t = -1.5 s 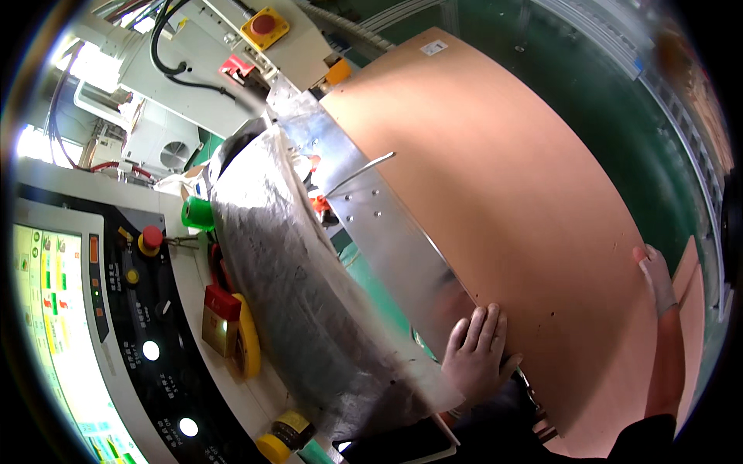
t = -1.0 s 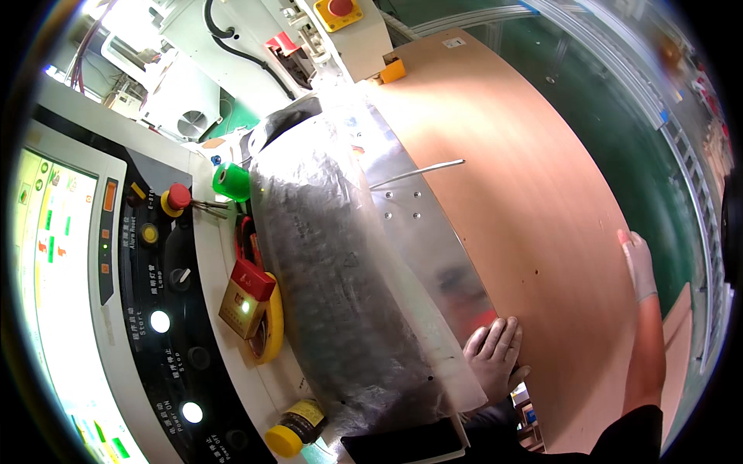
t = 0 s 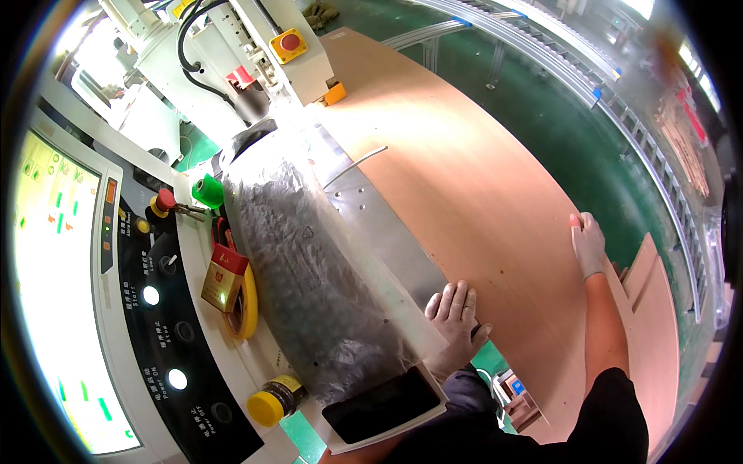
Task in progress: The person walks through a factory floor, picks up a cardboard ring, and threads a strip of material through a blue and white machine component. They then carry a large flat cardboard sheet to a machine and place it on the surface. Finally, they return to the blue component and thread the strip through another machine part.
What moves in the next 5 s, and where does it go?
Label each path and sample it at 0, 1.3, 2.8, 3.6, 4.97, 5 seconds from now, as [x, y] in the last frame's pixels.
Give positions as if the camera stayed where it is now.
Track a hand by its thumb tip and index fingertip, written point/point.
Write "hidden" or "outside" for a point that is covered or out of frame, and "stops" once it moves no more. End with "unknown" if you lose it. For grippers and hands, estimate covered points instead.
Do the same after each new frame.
large tan board: [476, 197] [424, 147] [348, 70] hidden hidden hidden
left hand: [488, 326]/[472, 291] [488, 323]/[471, 289] [426, 377]/[422, 360] [295, 426]/[300, 425] [136, 271]/[139, 269] [132, 263]/[135, 260]
right hand: [572, 215]/[580, 215] [512, 147]/[525, 150] [512, 228]/[507, 230] [403, 376]/[413, 377] [240, 301]/[239, 303] [239, 301]/[240, 303]

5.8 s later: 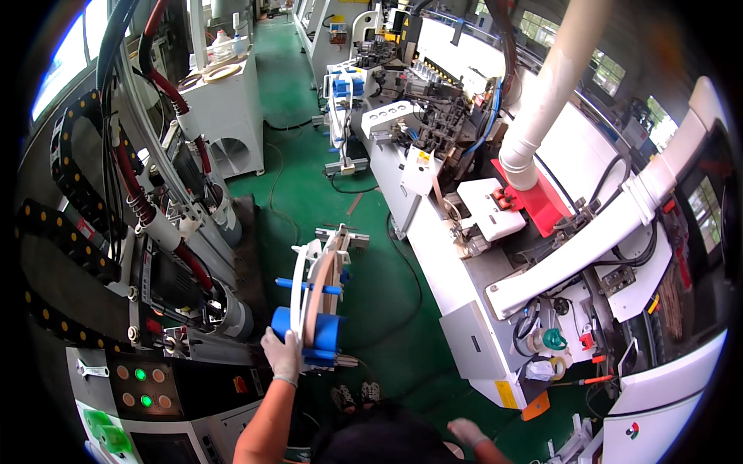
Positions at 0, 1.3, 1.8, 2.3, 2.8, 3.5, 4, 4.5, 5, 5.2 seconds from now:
long tan edge-banding strip: [318, 288] [318, 288] [318, 288] [318, 288] [318, 288] [361, 256] [373, 266] [383, 261] [384, 259] [386, 237]
left hand: [291, 332]/[269, 327] [247, 289]/[246, 292] [261, 263]/[262, 263] [308, 171]/[309, 172] [338, 178]/[337, 181] [347, 187]/[346, 189] [316, 167]/[315, 169] [374, 157]/[372, 161] [375, 170]/[375, 174] [395, 171]/[398, 179]
right hand: [449, 430]/[451, 432] [469, 329]/[466, 333] [446, 350]/[441, 363] [411, 366]/[405, 379] [382, 280]/[379, 288] [377, 247]/[380, 254] [384, 255]/[383, 270] [393, 250]/[393, 262] [388, 246]/[387, 251] [390, 209]/[391, 211]

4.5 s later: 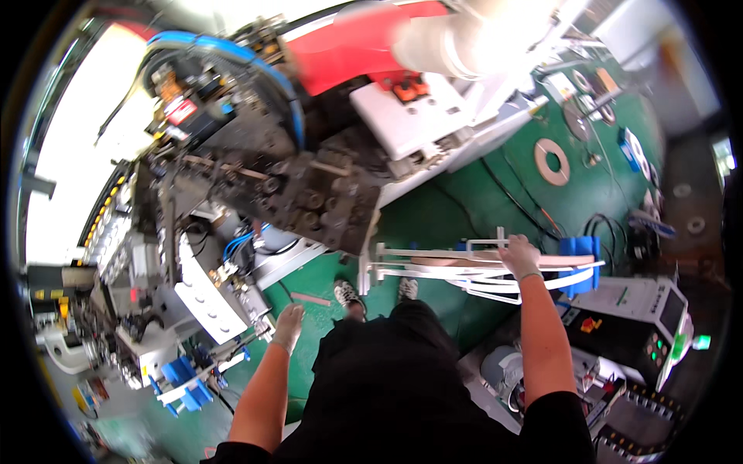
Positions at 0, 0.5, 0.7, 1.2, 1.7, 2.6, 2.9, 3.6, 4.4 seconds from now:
long tan edge-banding strip: [482, 255] [503, 249] [507, 251] [482, 278] [448, 267] [415, 258] [426, 255] [432, 263] [427, 266]
left hand: [298, 310]/[301, 310] [345, 307]/[344, 303] [396, 279]/[392, 270] [414, 290]/[415, 278] [321, 269]/[318, 265] [248, 185]/[249, 177] [256, 184]/[261, 178] [250, 177]/[252, 173] [260, 185]/[266, 176]
right hand: [501, 249]/[511, 245] [501, 256]/[501, 255] [476, 268]/[473, 266] [452, 291]/[451, 287] [450, 267]/[451, 265] [426, 267]/[427, 258] [434, 266]/[435, 259] [438, 272]/[440, 267] [439, 274]/[441, 268]

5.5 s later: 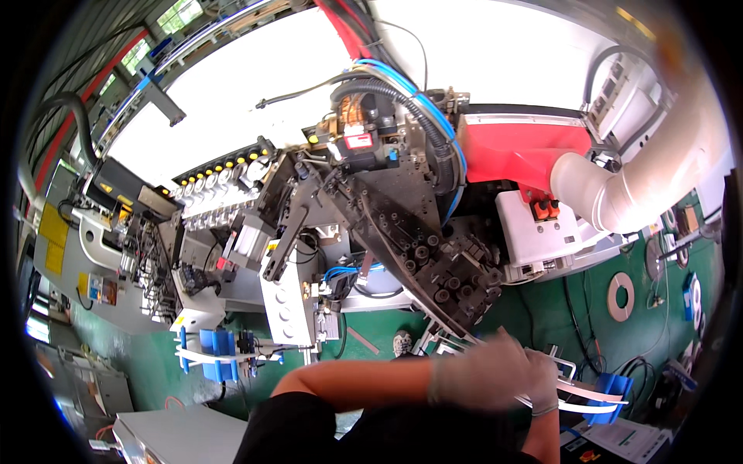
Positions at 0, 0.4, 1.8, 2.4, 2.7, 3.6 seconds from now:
long tan edge-banding strip: [551, 377] [528, 348] [525, 352] [531, 334] [519, 338] [518, 341]
short tan edge-banding strip: [447, 319] [398, 298] [399, 324] [403, 310] [391, 311] [389, 319]
left hand: [524, 382]/[526, 371] [460, 383]/[472, 360] [404, 311]/[412, 313] [409, 311]/[420, 318] [406, 309]/[419, 316] [404, 315]/[412, 315]
right hand: [521, 359]/[521, 356] [522, 348]/[521, 344] [537, 357]/[541, 357] [534, 344]/[537, 344] [516, 340]/[516, 333] [519, 344]/[521, 343]

